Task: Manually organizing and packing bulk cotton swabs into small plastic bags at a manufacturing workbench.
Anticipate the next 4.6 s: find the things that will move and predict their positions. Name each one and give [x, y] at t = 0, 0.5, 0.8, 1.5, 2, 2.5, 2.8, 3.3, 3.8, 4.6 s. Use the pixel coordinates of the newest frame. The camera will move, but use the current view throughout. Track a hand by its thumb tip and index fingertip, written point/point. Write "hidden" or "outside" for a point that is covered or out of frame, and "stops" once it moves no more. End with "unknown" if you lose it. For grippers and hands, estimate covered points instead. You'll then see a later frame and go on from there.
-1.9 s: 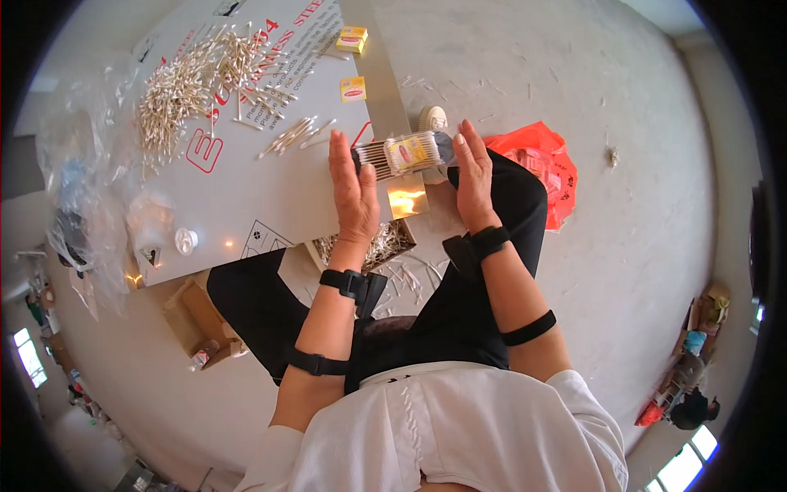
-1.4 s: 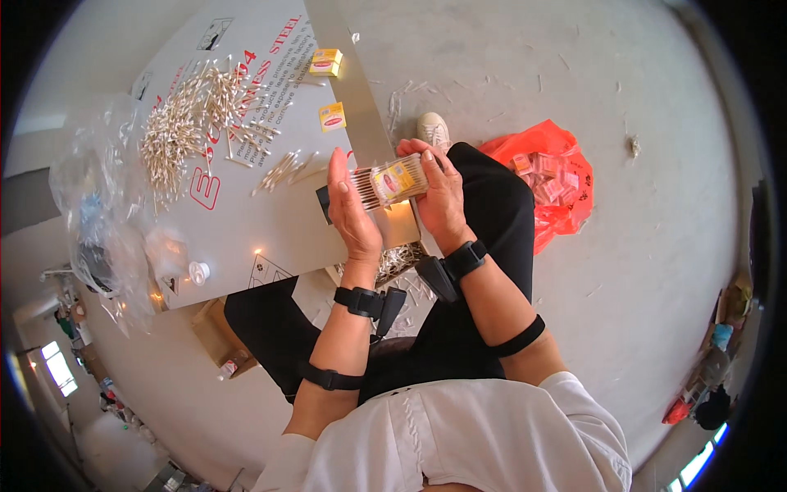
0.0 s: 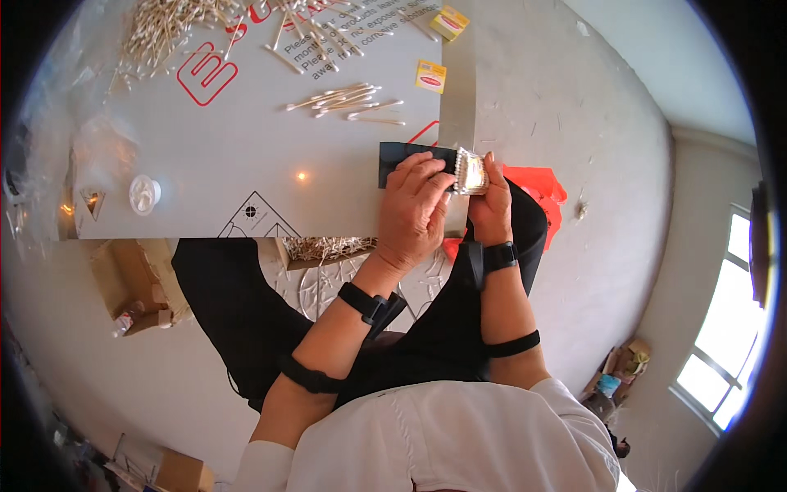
clear packet of cotton swabs with yellow label: [470, 172] [477, 176] [463, 172] [467, 168] [470, 167] [468, 166] [470, 164] [472, 163] [480, 164] [456, 217]
left hand: [445, 192]/[450, 177] [433, 146]/[430, 110] [452, 145]/[449, 114] [460, 168]/[438, 126] [448, 186]/[423, 147] [428, 154]/[419, 132] [425, 129]/[411, 124] [440, 146]/[430, 134] [445, 155]/[431, 136] [449, 233]/[471, 227]
right hand: [491, 155]/[475, 153] [507, 163]/[488, 157] [497, 174]/[492, 151] [476, 161]/[472, 139] [494, 159]/[479, 137] [482, 156]/[473, 137] [479, 154]/[471, 136] [476, 154]/[469, 137] [494, 155]/[481, 140] [451, 178]/[427, 182]

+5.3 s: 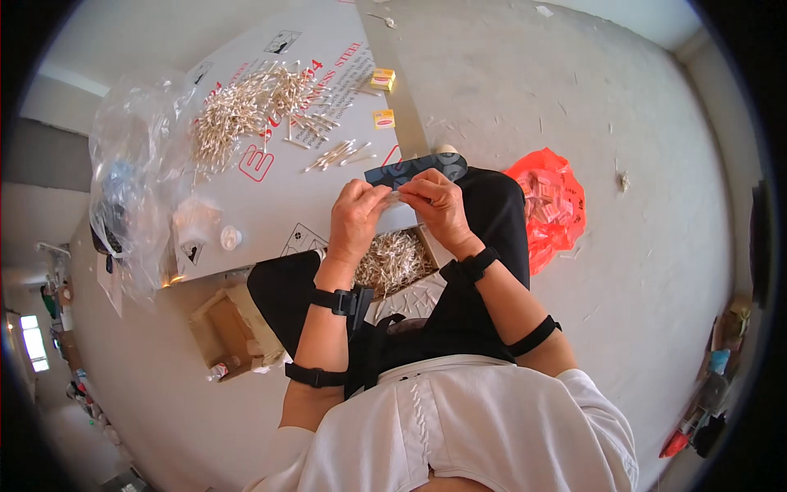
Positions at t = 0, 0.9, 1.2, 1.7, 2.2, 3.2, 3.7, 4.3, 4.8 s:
left hand: [379, 202]/[384, 193] [388, 199]/[387, 196] [382, 197]/[382, 192] [371, 196]/[368, 194] [371, 197]/[369, 190] [385, 187]/[380, 190] [370, 192]/[368, 189] [370, 189]/[367, 185] [371, 226]/[374, 210]
right hand: [404, 198]/[402, 188] [404, 196]/[404, 193] [403, 193]/[403, 190] [401, 191]/[404, 190] [400, 189]/[399, 186] [394, 190]/[401, 187] [406, 186]/[406, 182] [403, 183]/[408, 179] [406, 220]/[403, 214]

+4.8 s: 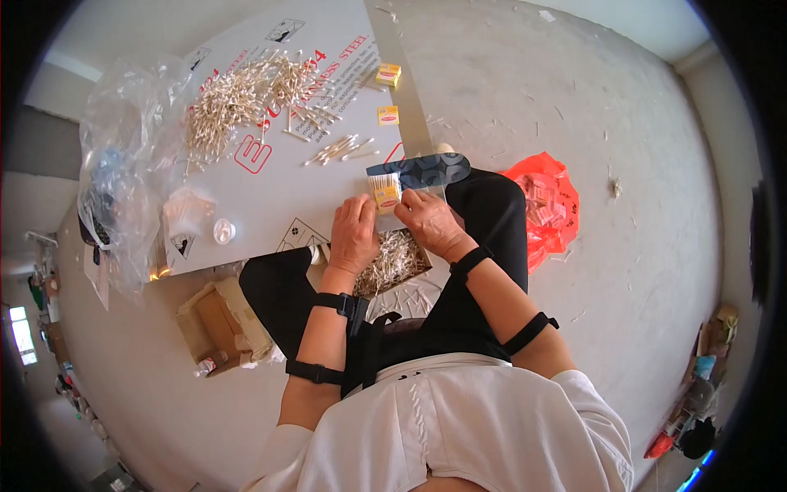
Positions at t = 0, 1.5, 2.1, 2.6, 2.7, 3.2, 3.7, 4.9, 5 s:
clear packet of cotton swabs with yellow label: [385, 192] [386, 219] [380, 243] [372, 253] [363, 253] [339, 242] [361, 245] [364, 277] [364, 278]
left hand: [370, 224]/[375, 208] [368, 212]/[365, 209] [358, 233]/[358, 230] [349, 247]/[349, 251] [342, 249]/[340, 252] [311, 250]/[310, 249] [331, 260]/[332, 253] [397, 287]/[384, 260] [398, 287]/[385, 261]
right hand: [406, 219]/[403, 213] [404, 205]/[407, 202] [396, 225]/[398, 222] [372, 243]/[371, 240] [380, 240]/[380, 239] [407, 223]/[400, 228] [389, 203]/[359, 248] [380, 275]/[362, 256] [380, 275]/[362, 256]

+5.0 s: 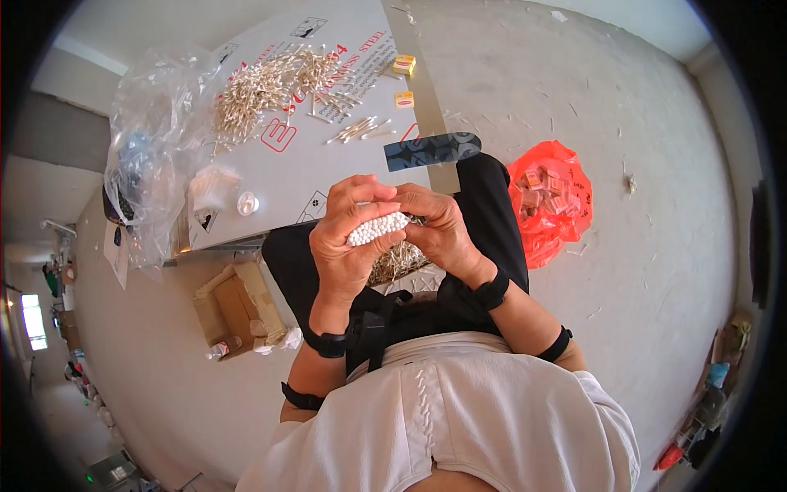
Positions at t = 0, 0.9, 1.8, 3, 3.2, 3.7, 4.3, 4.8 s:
clear packet of cotton swabs with yellow label: [378, 228] [385, 225] [391, 220] [532, 184] [568, 187] hidden hidden hidden
small empty clear plastic bag: hidden hidden hidden hidden hidden hidden [220, 194] [343, 204]
left hand: [409, 235]/[397, 208] [370, 223]/[384, 198] [406, 234]/[399, 206] [389, 208]/[389, 193] [398, 205]/[400, 197] [252, 209]/[249, 209] [228, 200]/[221, 205] [279, 197]/[275, 199]
right hand: [393, 229]/[377, 208] [393, 214]/[385, 213] [394, 227]/[387, 206] [527, 193]/[525, 190] [571, 197]/[570, 200] [527, 170]/[523, 165] [423, 188]/[419, 183] [337, 193]/[334, 196]

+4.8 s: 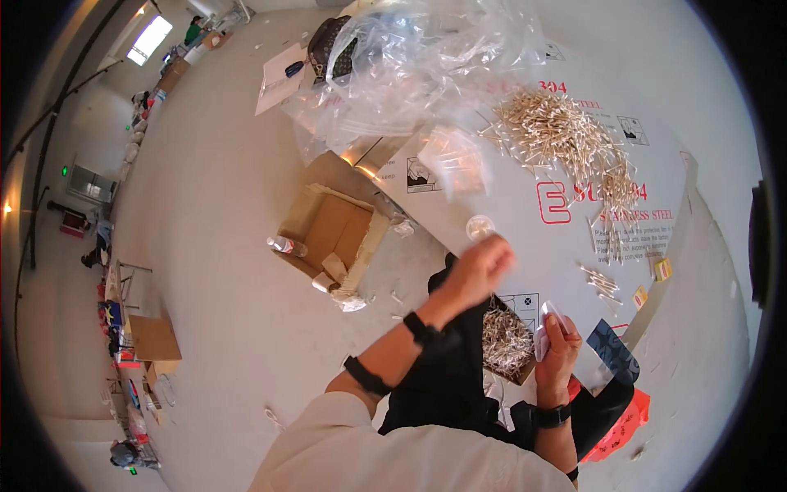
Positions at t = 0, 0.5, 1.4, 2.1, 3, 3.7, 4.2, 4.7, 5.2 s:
small empty clear plastic bag: [546, 330] [540, 336] [570, 377] [577, 403] [627, 381] [612, 371] [614, 359] [617, 363] [627, 369]
left hand: [513, 262]/[507, 257] [475, 226]/[472, 226] [561, 366]/[554, 363] [572, 394]/[564, 391] [630, 365]/[630, 363] [626, 351]/[631, 352] [619, 337]/[621, 336] [605, 314]/[610, 313] [589, 297]/[600, 288]
right hand: [552, 318]/[547, 316] [548, 326]/[544, 325] [568, 365]/[564, 368] [572, 393]/[567, 394] [622, 384]/[618, 380] [618, 364]/[614, 364] [598, 348]/[596, 352] [583, 365]/[584, 374] [592, 333]/[607, 326]

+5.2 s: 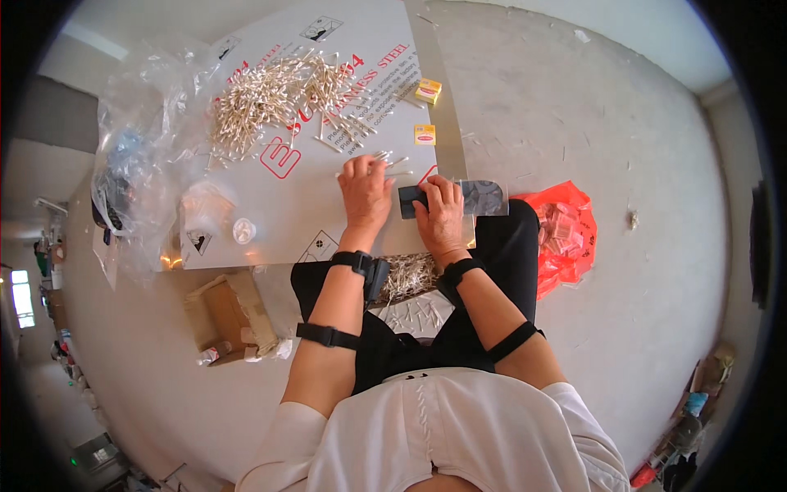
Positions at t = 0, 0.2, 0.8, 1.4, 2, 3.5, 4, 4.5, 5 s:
small bunch of loose cotton swabs: [379, 164] [372, 165] [369, 168] [380, 192] [381, 195] [394, 202] [392, 205] stops
left hand: [388, 183]/[385, 168] [391, 189]/[391, 180] [389, 207]/[385, 197] [406, 220]/[387, 182] [405, 206]/[382, 172] [394, 212]/[387, 185] [358, 189]/[349, 169] [396, 206]/[372, 173] [390, 211]/[368, 184]
right hand: [419, 205]/[424, 186] [416, 203]/[426, 178] [414, 206]/[425, 181] [420, 201]/[425, 181] [421, 199]/[424, 183] [424, 199]/[424, 183] [422, 192]/[421, 174] [434, 189]/[432, 177] [426, 194]/[422, 178]

